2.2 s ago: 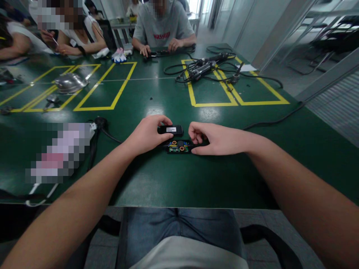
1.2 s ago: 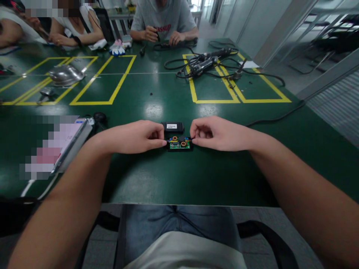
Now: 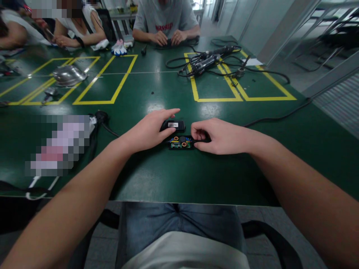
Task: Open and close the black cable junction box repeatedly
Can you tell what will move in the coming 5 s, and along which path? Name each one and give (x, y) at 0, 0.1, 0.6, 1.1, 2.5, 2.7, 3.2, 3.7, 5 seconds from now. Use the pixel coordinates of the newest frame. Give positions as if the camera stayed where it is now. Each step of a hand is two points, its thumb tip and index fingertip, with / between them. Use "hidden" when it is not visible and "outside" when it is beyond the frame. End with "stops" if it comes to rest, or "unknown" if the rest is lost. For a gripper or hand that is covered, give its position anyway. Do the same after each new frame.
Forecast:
black junction box lid with white label: (174, 126) (174, 125) (181, 140) (181, 139) (181, 139) (181, 139) (181, 139) (181, 139) (172, 124)
left hand: (172, 128)/(179, 112) (173, 130)/(179, 114) (180, 146)/(188, 139) (180, 147)/(186, 138) (181, 146)/(185, 138) (180, 147)/(184, 138) (180, 148)/(184, 139) (181, 146)/(184, 138) (170, 143)/(158, 148)
right hand: (195, 147)/(198, 143) (194, 148)/(199, 142) (186, 156)/(198, 142) (181, 152)/(192, 143) (186, 133)/(188, 141) (185, 133)/(189, 141) (185, 133)/(188, 142) (186, 131)/(186, 140) (187, 138)/(199, 146)

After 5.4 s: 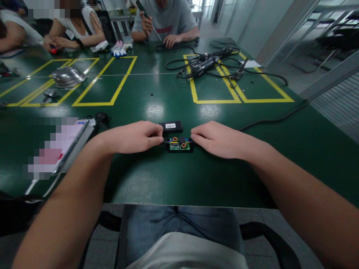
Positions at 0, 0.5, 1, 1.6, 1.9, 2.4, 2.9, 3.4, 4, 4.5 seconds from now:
black junction box lid with white label: (171, 126) (171, 126) (171, 126) (178, 131) (179, 140) (180, 138) stops
left hand: (163, 142)/(154, 146) (162, 144)/(154, 149) (164, 140)/(161, 137) (176, 138)/(182, 125) (175, 147)/(185, 140) (183, 145)/(187, 138) (211, 164)/(206, 155) (208, 162)/(203, 160) (209, 160)/(211, 149) (209, 160)/(210, 152)
right hand: (189, 135)/(200, 146) (188, 139)/(195, 149) (188, 141)/(198, 144) (191, 124)/(197, 132) (190, 123)/(196, 132) (191, 121)/(191, 131) (191, 118)/(190, 128) stops

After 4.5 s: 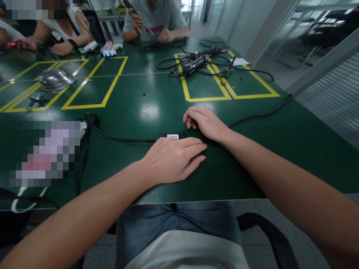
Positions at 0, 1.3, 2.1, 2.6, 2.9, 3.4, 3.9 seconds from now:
black junction box lid with white label: (173, 135) (171, 130) (170, 124) (169, 125) (169, 125) (160, 112) (162, 115)
black junction box base with circuit board and cable: hidden (172, 136) (172, 128) (171, 128) stops
left hand: (203, 157)/(204, 149) (144, 111)/(150, 112) (175, 132)/(172, 125) (174, 133)/(171, 125) (172, 134)/(173, 122) (158, 118)/(159, 110) (159, 129)/(157, 128)
right hand: (185, 114)/(184, 123) (169, 139)/(171, 130) (178, 136)/(175, 121) (178, 135)/(173, 124) (177, 134)/(173, 123) (177, 133)/(176, 116) (181, 129)/(182, 129)

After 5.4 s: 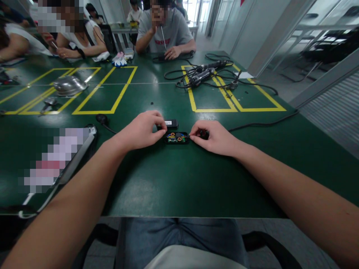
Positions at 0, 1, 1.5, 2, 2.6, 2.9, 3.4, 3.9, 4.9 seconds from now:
black junction box lid with white label: (169, 123) (176, 134) stops
left hand: (163, 132)/(163, 133) (173, 141)/(178, 132) (174, 142)/(179, 133) (174, 141)/(178, 133) (173, 142)/(179, 130) (168, 130)/(167, 97) (161, 116)/(159, 121) (157, 107)/(161, 116) (157, 92)/(163, 118)
right hand: (190, 138)/(192, 140) (184, 142)/(182, 134) stops

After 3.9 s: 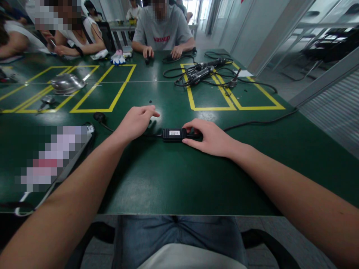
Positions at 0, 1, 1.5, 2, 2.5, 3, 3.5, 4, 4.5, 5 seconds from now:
black junction box lid with white label: (174, 133) (174, 133) (174, 133) (174, 133) (174, 129) (164, 123) (168, 121) stops
left hand: (155, 105)/(159, 114) (155, 90)/(162, 116) (153, 98)/(158, 112) (161, 112)/(154, 119) (175, 135)/(175, 124) (161, 127)/(160, 124) (165, 138)/(162, 137) (162, 134)/(161, 135) stops
right hand: (182, 141)/(181, 132) (182, 141)/(180, 133) (182, 141)/(180, 133) (182, 141)/(181, 133) (182, 143)/(185, 130) (186, 138)/(189, 134) (186, 138)/(187, 137) (189, 133)/(188, 135) (189, 136)/(190, 139) (188, 136)/(189, 139)

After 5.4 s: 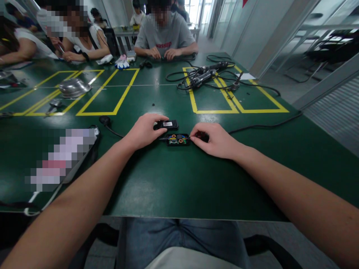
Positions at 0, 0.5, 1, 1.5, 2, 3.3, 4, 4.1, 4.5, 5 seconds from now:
black junction box lid with white label: (168, 124) (178, 137) (178, 137) (178, 137) (177, 137) (169, 125) (169, 125) (169, 125) (167, 125) (178, 134)
left hand: (165, 129)/(169, 121) (175, 144)/(181, 135) (174, 144)/(182, 134) (174, 144)/(181, 135) (174, 143)/(181, 135) (168, 141)/(165, 141) (165, 141)/(164, 142) (164, 141)/(163, 143) (165, 129)/(169, 120) (174, 141)/(181, 132)
right hand: (191, 138)/(191, 141) (192, 143)/(185, 134) (185, 145)/(185, 138) (184, 145)/(185, 137) (185, 145)/(185, 137) (185, 141)/(186, 141) (190, 139)/(190, 142) (190, 138)/(190, 142) (190, 139)/(188, 140) (194, 144)/(184, 128)

